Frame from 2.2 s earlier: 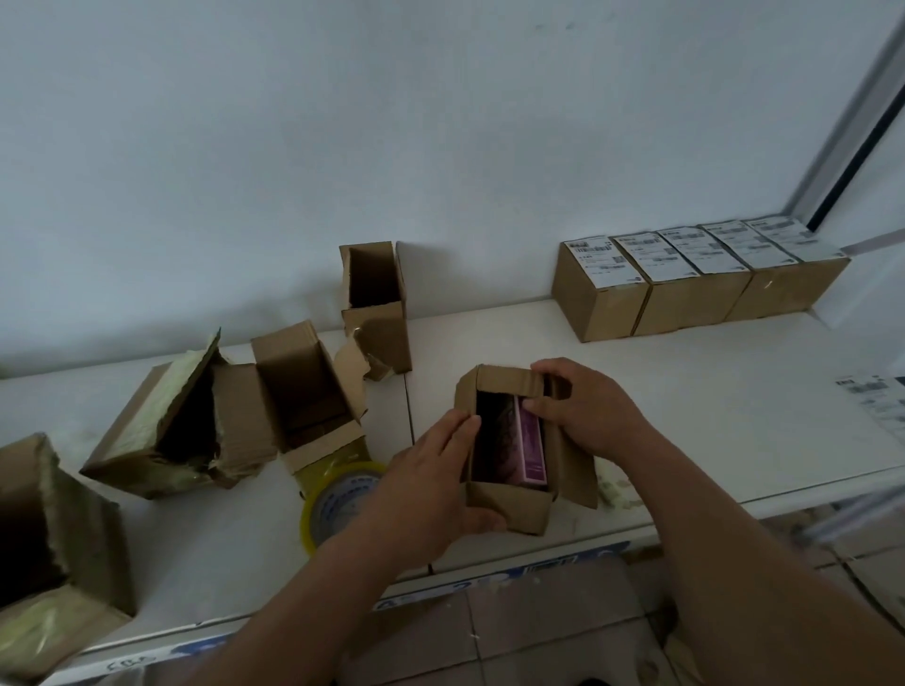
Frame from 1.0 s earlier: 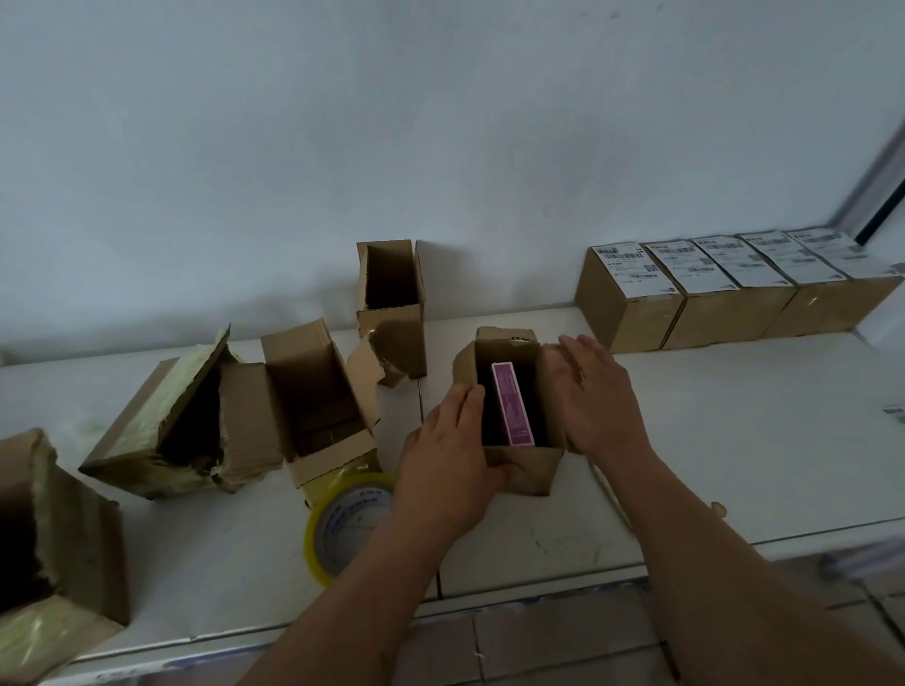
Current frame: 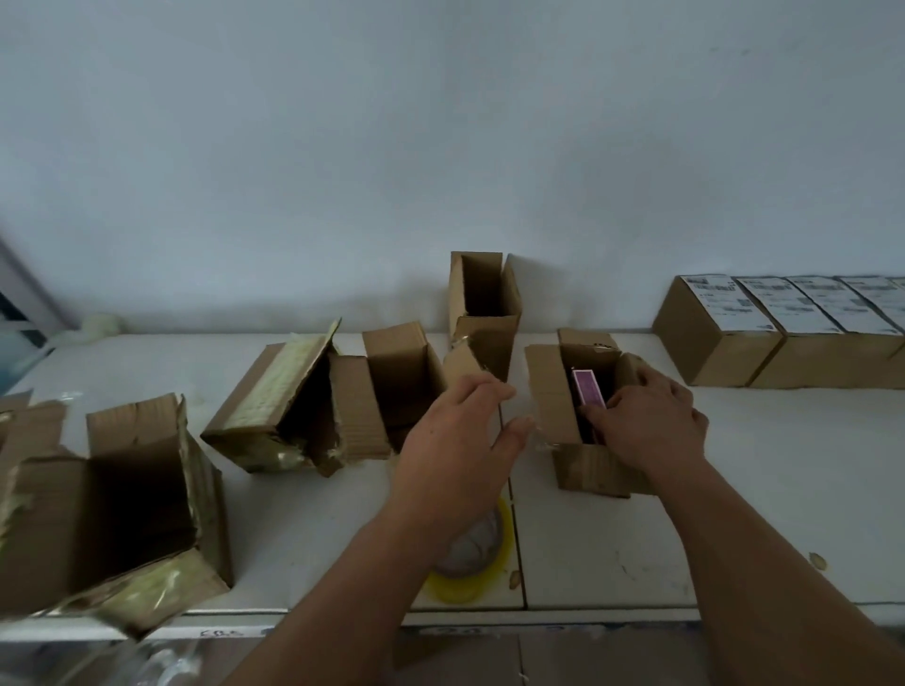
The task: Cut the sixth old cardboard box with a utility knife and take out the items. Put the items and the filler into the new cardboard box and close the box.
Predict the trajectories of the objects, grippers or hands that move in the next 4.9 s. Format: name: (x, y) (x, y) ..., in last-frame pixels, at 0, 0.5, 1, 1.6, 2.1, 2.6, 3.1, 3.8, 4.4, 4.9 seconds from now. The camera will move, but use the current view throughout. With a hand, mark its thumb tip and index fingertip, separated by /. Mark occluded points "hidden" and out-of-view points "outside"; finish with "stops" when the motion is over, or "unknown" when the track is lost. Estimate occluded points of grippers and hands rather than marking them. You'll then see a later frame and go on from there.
old open cardboard box: (591, 414) (585, 421) (585, 421) (585, 421) (605, 409) (635, 393) (710, 432) stops
pink product box: (590, 396) (594, 393) (600, 394) (614, 394) (625, 370) (644, 354) (697, 358) (607, 491) (587, 505) (594, 515)
new narrow cardboard box: (484, 311) (484, 311) (484, 311) (484, 311) (490, 317) (549, 346) (594, 417) (585, 512) (578, 512) (573, 511)
wide cardboard box with torn flap: (399, 390) (399, 390) (399, 390) (399, 390) (399, 390) (391, 394) (421, 408) stops
left hand: (534, 410)/(522, 373) (515, 408)/(499, 373) (504, 410)/(488, 381) (502, 352)/(492, 343) (481, 294)/(469, 316) (508, 346)/(504, 348) (543, 425)/(536, 424) (541, 529)/(535, 502) unknown
right hand: (581, 404)/(604, 416) (591, 379)/(612, 394) (598, 384)/(614, 397) (614, 380)/(626, 389) (618, 376)/(631, 393) (641, 361)/(650, 376) (695, 342)/(702, 361) (596, 462)/(626, 482) (564, 496)/(607, 471) (574, 489)/(585, 473)

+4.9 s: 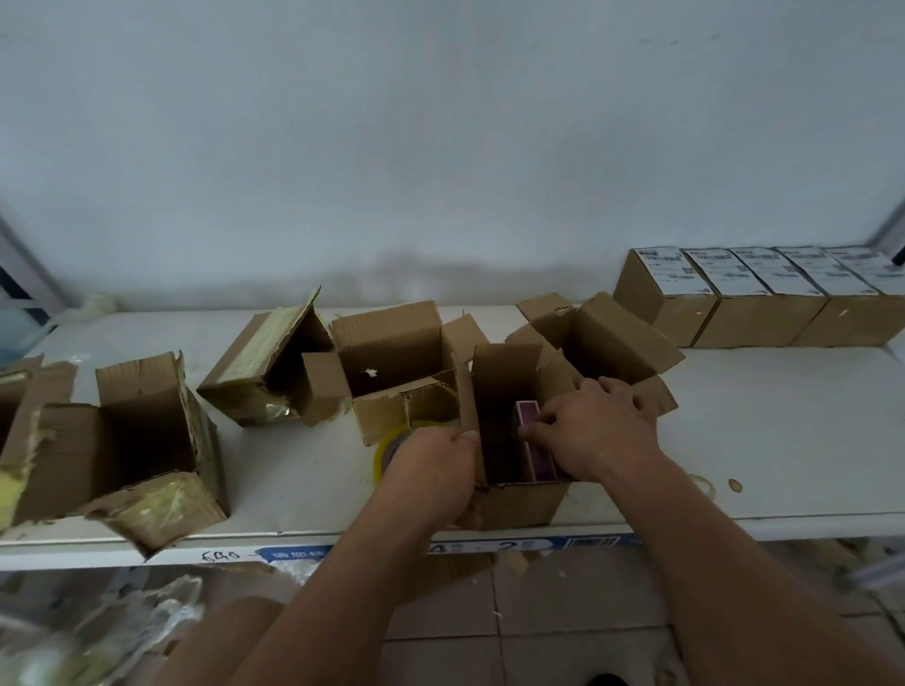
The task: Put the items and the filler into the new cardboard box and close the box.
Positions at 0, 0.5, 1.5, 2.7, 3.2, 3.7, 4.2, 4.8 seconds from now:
white filler strip: hidden hidden hidden (314, 233) (522, 362) (494, 387) (493, 411) (475, 394)
left hand: (471, 429)/(475, 455) (415, 351)/(409, 367) (195, 274)/(189, 282) (211, 258)/(206, 269) (445, 359)/(441, 388) (520, 426)/(495, 437) (458, 443)/(462, 431) (459, 440)/(463, 430)
right hand: (518, 420)/(532, 412) (493, 352)/(494, 352) (253, 267)/(276, 271) (330, 196)/(329, 195) (557, 327)/(544, 309) (507, 395)/(505, 366) (504, 416)/(524, 429) (479, 411)/(474, 410)

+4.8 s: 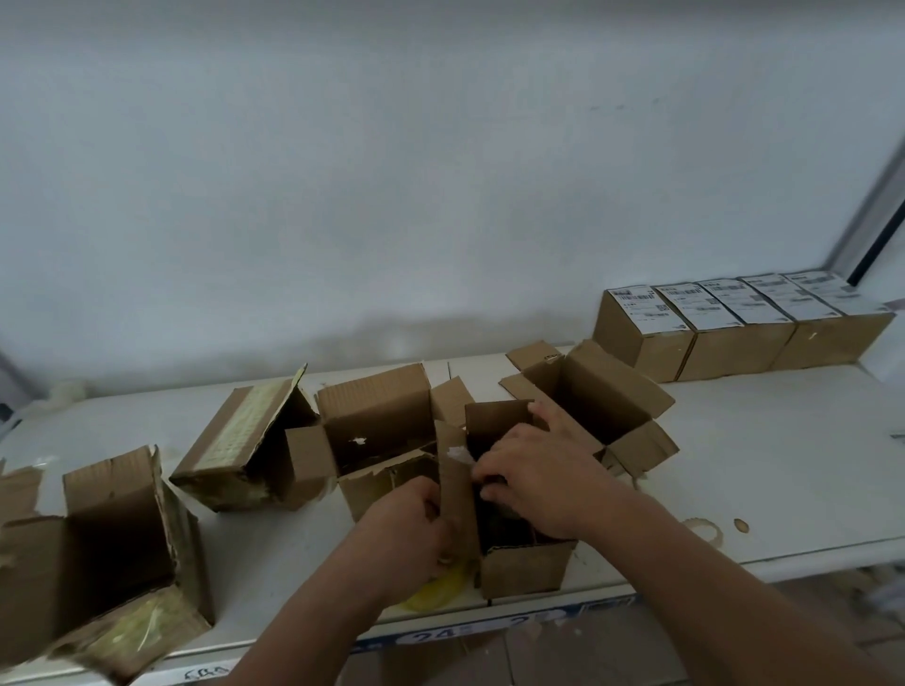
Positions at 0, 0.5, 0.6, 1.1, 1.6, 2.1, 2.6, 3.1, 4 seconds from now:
pink product box: hidden (548, 530) (554, 561) (523, 463) (513, 498) (516, 500) (506, 503) (519, 499) hidden
new narrow cardboard box: (509, 502) (514, 508) (522, 517) (509, 499) (517, 503) (516, 500) (514, 498) (511, 495) hidden
white filler strip: (470, 461) (505, 491) (509, 497) (493, 485) (487, 458) (480, 451) hidden hidden hidden
left hand: (457, 515)/(460, 503) (458, 516)/(457, 507) (464, 520)/(461, 509) (469, 539)/(468, 525) (484, 525)/(481, 505) (490, 509)/(487, 497) (483, 475)/(483, 457) (477, 460)/(467, 447) (191, 401)/(194, 383)
right hand: (475, 480)/(469, 478) (518, 460)/(505, 455) (518, 490)/(511, 472) (515, 490)/(515, 484) (512, 490)/(510, 475) (513, 489)/(502, 477) (508, 478)/(493, 478) (518, 467)/(512, 466) (264, 346)/(295, 348)

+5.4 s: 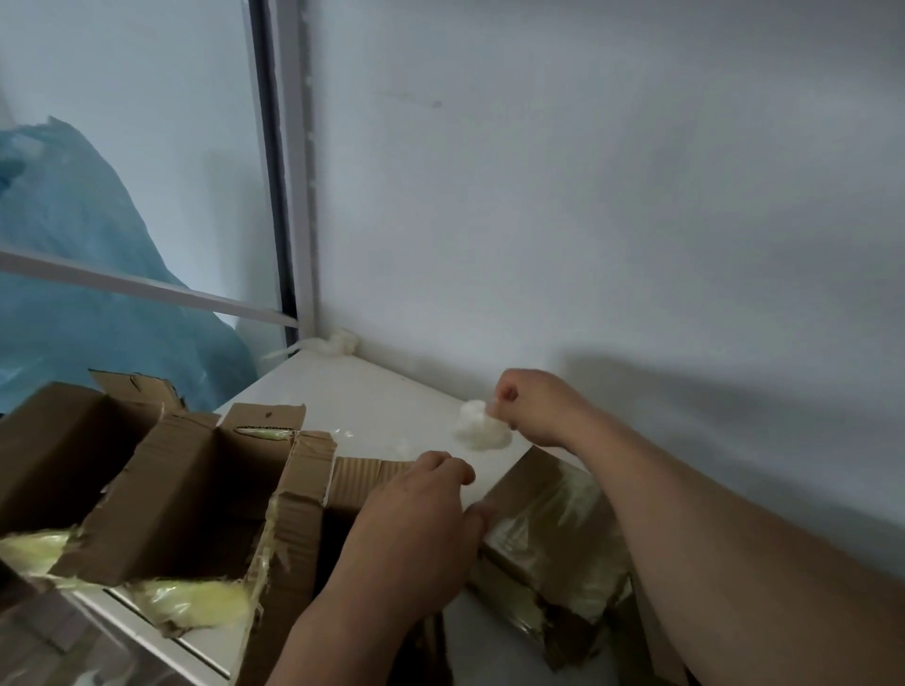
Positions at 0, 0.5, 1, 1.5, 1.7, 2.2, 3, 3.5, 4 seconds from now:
white filler wad: (481, 423) (763, 490) outside outside outside outside outside outside outside
left hand: (498, 485)/(484, 451) (711, 542)/(685, 499) outside outside outside outside outside outside outside
right hand: (486, 402)/(497, 409) (802, 464)/(820, 486) outside outside outside outside outside outside outside

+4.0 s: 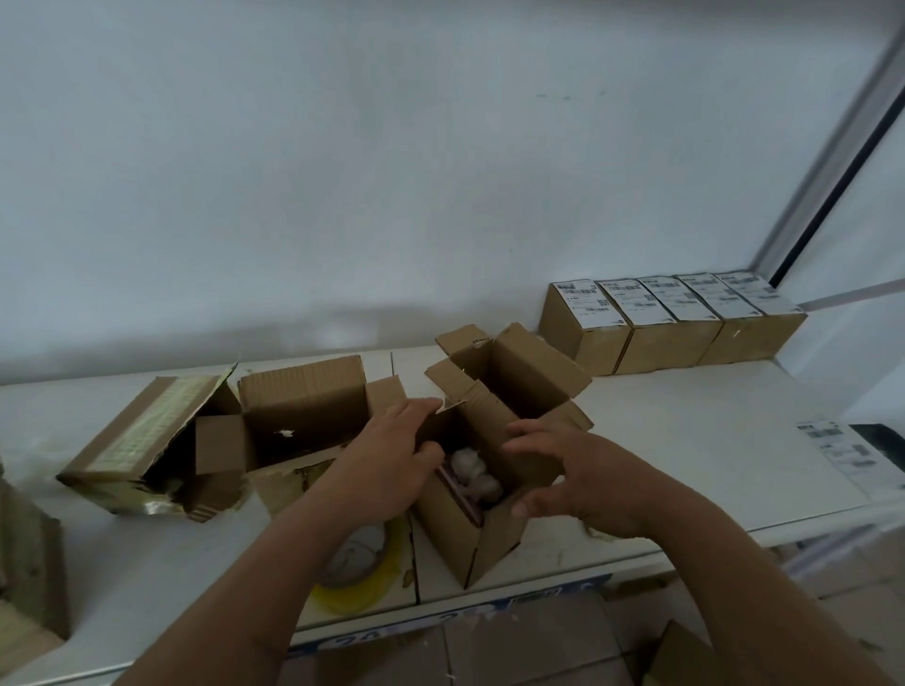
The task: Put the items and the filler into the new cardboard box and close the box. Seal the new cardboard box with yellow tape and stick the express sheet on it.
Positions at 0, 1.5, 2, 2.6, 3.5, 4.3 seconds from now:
new narrow cardboard box: (475, 488) (463, 496) (453, 499) (442, 489) (447, 503) (447, 503)
yellow tape roll: (353, 560) (353, 560) (353, 560) (353, 560) (359, 548) (502, 441)
left hand: (442, 439)/(445, 391) (450, 456)/(448, 411) (448, 429)/(440, 418) (424, 415)/(405, 387) (366, 576)/(343, 556) (493, 374)/(478, 359)
right hand: (510, 509)/(492, 439) (450, 559)/(477, 451) (444, 519)/(478, 450) (425, 496)/(475, 434) (453, 477)/(459, 471) (506, 468)/(492, 452)

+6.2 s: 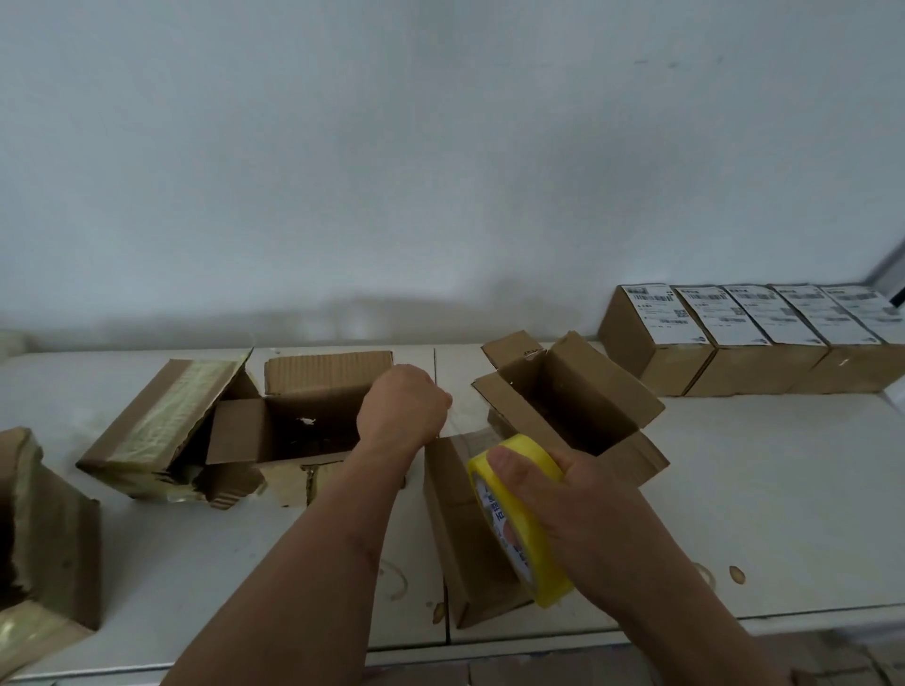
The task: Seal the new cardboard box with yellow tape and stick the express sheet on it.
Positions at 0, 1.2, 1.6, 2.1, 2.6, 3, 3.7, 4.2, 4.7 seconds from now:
new narrow cardboard box: (478, 530) (480, 543) (486, 548) (487, 542) (495, 547) (507, 566) (491, 537) (480, 528) (468, 492)
yellow tape roll: (520, 519) (514, 518) (554, 584) outside outside outside outside (494, 682) (482, 659)
left hand: (439, 390)/(433, 403) (496, 455)/(482, 450) (518, 422)/(487, 459) (512, 420)/(486, 449) (524, 430)/(485, 443) (531, 443)/(497, 440) (545, 516)/(494, 433) (530, 554)/(498, 444) (514, 517)/(487, 425)
right hand: (510, 442)/(510, 456) (509, 442)/(506, 470) (526, 500)/(545, 531) (556, 561)/(555, 599) (541, 610)/(549, 665) (536, 610)/(541, 656) (520, 638)/(511, 677) (483, 627)/(479, 648) (474, 578)/(466, 611)

